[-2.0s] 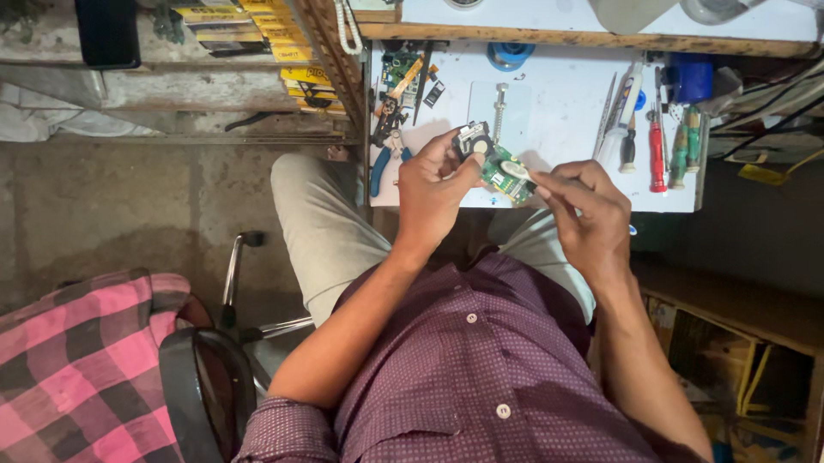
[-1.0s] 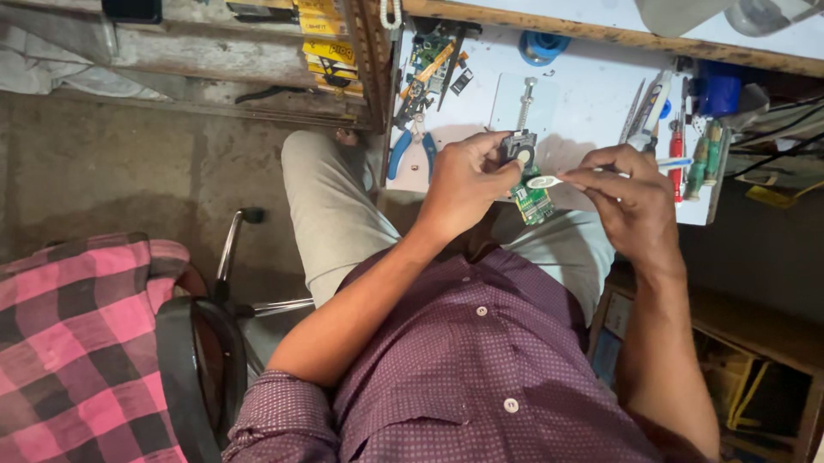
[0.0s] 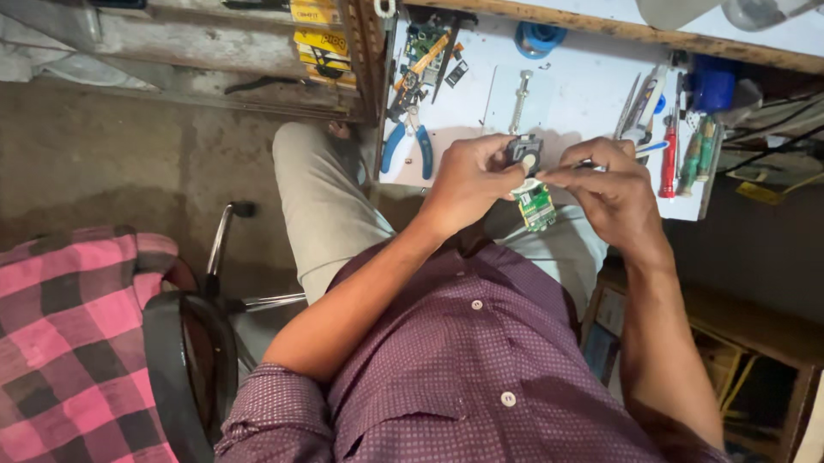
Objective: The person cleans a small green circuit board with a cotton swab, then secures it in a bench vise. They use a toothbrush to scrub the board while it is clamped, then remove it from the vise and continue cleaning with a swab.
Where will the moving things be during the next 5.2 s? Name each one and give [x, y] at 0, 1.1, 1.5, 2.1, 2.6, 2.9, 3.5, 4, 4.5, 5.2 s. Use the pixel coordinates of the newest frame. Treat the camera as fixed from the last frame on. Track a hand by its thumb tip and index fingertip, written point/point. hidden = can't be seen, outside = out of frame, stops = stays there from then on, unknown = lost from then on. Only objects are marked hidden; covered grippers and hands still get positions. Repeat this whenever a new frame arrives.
small green circuit board: [530, 185] [524, 186] [527, 187] [526, 188] [525, 182] [523, 179] [518, 172] [513, 162] [520, 165] [488, 130]
white and blue toothbrush: [592, 166] [592, 182] [598, 178] [588, 178] [594, 174] [603, 174] [619, 180] [566, 209] [558, 212] [591, 172]
left hand: [521, 167]/[528, 145] [518, 170]/[525, 149] [521, 171]/[528, 149] [518, 171]/[524, 145] [516, 168]/[522, 139] [514, 164]/[520, 138] [507, 156]/[514, 136] [505, 146]/[508, 125] [508, 151]/[509, 129] [468, 120]/[470, 97]
right hand: [564, 190]/[543, 178] [574, 196]/[556, 186] [567, 198]/[556, 187] [565, 196]/[551, 182] [568, 193]/[550, 182] [565, 205]/[548, 195] [586, 182]/[579, 169] [544, 202]/[546, 181] [538, 204]/[540, 184] [584, 174]/[589, 152]

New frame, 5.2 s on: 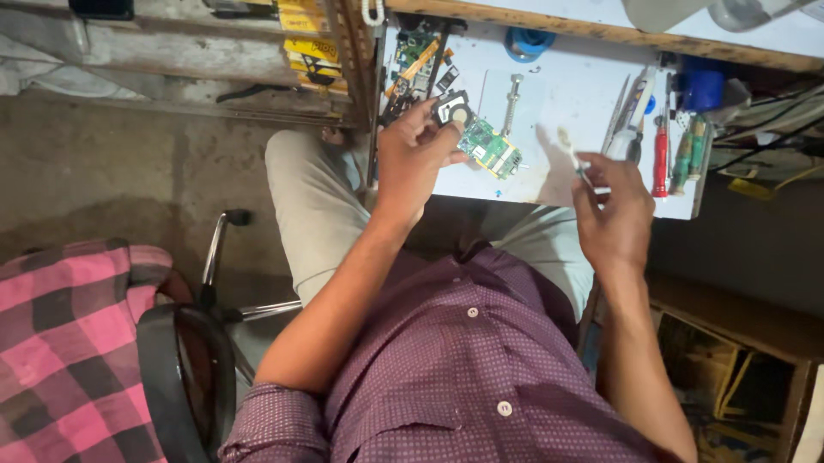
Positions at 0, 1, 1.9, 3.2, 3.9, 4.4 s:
small green circuit board: [479, 138] [459, 136] [492, 145] [494, 146] [498, 148] [504, 152]
white and blue toothbrush: [583, 177] hidden [610, 202] stops
left hand: [459, 127]/[460, 105] [438, 129]/[437, 113] [469, 141]/[455, 117] [479, 146]/[461, 108] [474, 144]/[458, 103] [498, 183]/[517, 85]
right hand: [577, 180]/[581, 157] [514, 141]/[524, 87] [520, 128]/[522, 81] [515, 133]/[515, 100] [527, 111]/[515, 85] [549, 110]/[531, 73]

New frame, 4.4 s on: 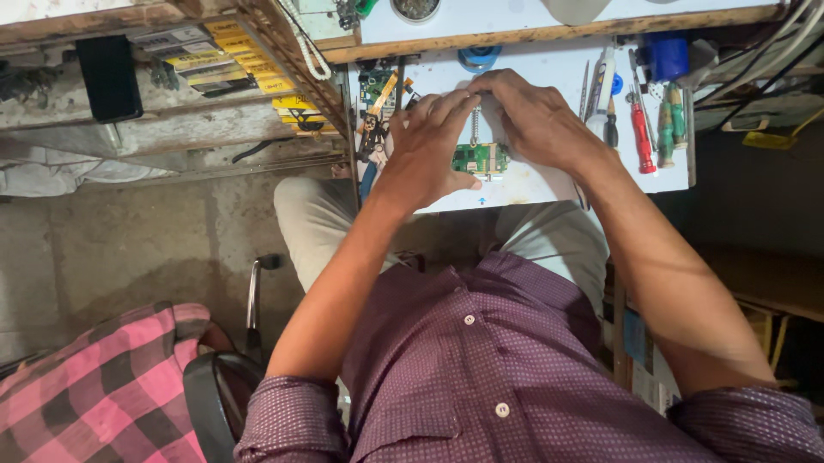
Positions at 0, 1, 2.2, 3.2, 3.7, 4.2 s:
black-handled screwdriver: [610, 126] [610, 126] [610, 126] [610, 126] [620, 114] [632, 115]
left hand: [475, 190]/[470, 97] [469, 193]/[473, 107] stops
right hand: [506, 112]/[478, 84] [506, 111]/[482, 80] [503, 181]/[491, 160] [541, 151]/[543, 133] [612, 138]/[626, 127] [623, 127]/[642, 111]

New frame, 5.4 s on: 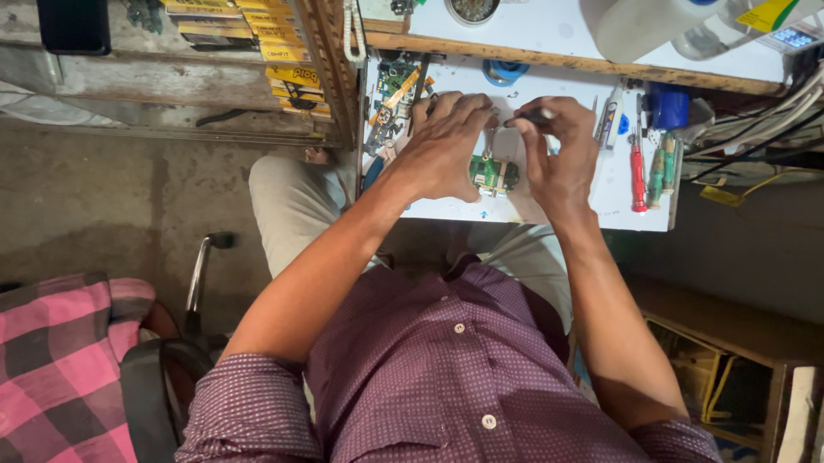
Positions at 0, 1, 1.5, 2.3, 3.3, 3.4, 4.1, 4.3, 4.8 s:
black-handled screwdriver: [530, 117] [515, 110] [522, 109] [523, 115] [627, 150] [632, 149] [643, 148] [613, 148] [542, 135]
right hand: [520, 120]/[548, 98] [505, 112]/[528, 100] [510, 111]/[533, 98] [511, 113]/[531, 107] [624, 161]/[635, 130] [627, 162]/[637, 131] [634, 156]/[648, 130] [604, 157]/[613, 124] [547, 147]/[526, 118]

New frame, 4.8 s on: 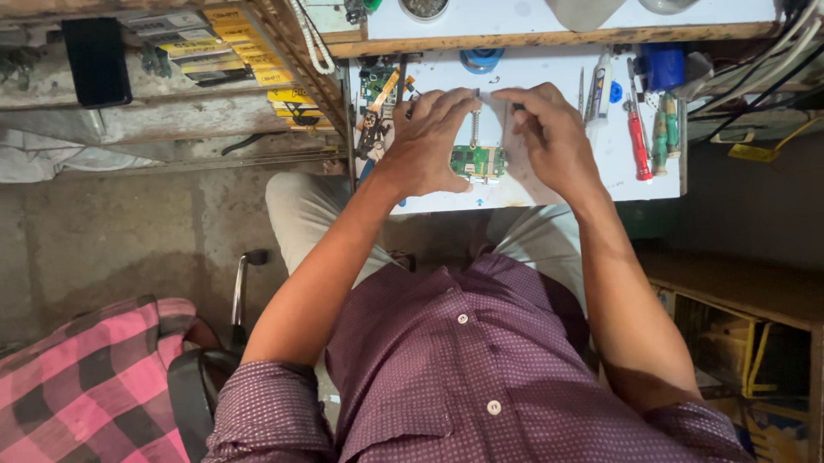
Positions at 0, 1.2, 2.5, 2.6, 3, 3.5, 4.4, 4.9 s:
black-handled screwdriver: [519, 112] [506, 126] [504, 124] [504, 124] [507, 124] [505, 122] [523, 151] [537, 176]
left hand: [465, 194]/[473, 106] [461, 188]/[472, 107] [463, 194]/[468, 93] [464, 195]/[467, 91] [465, 197]/[469, 88] [465, 195]/[469, 88] [445, 174]/[460, 136] [467, 179]/[472, 130]
right hand: [527, 124]/[499, 98] [472, 147]/[484, 116] [474, 148]/[483, 104] [474, 147]/[483, 103] [477, 144]/[487, 102] [477, 141]/[485, 100] [504, 158]/[504, 141] [517, 146]/[512, 134]

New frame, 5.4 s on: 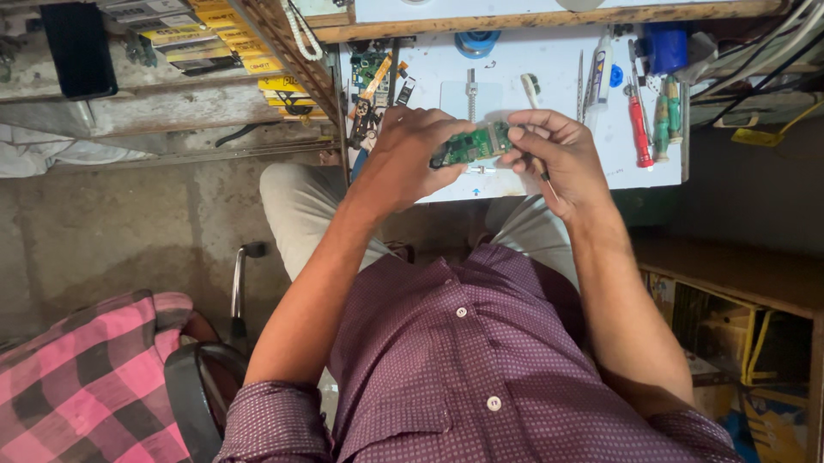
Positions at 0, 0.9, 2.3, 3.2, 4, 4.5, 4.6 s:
small green circuit board: [470, 145] [416, 81] stops
black-handled screwdriver: [539, 168] [501, 99] stops
flat vise with metal rod: [471, 114] [471, 126] stops
left hand: [459, 169]/[470, 126] [467, 135]/[469, 115] [470, 139]/[466, 134] [472, 157]/[464, 98] [462, 176]/[465, 85] [468, 156]/[472, 83] [469, 151]/[470, 79]
right hand: [517, 130]/[513, 117] [474, 112]/[473, 65] [472, 116]/[471, 76] [481, 107]/[473, 78] stops

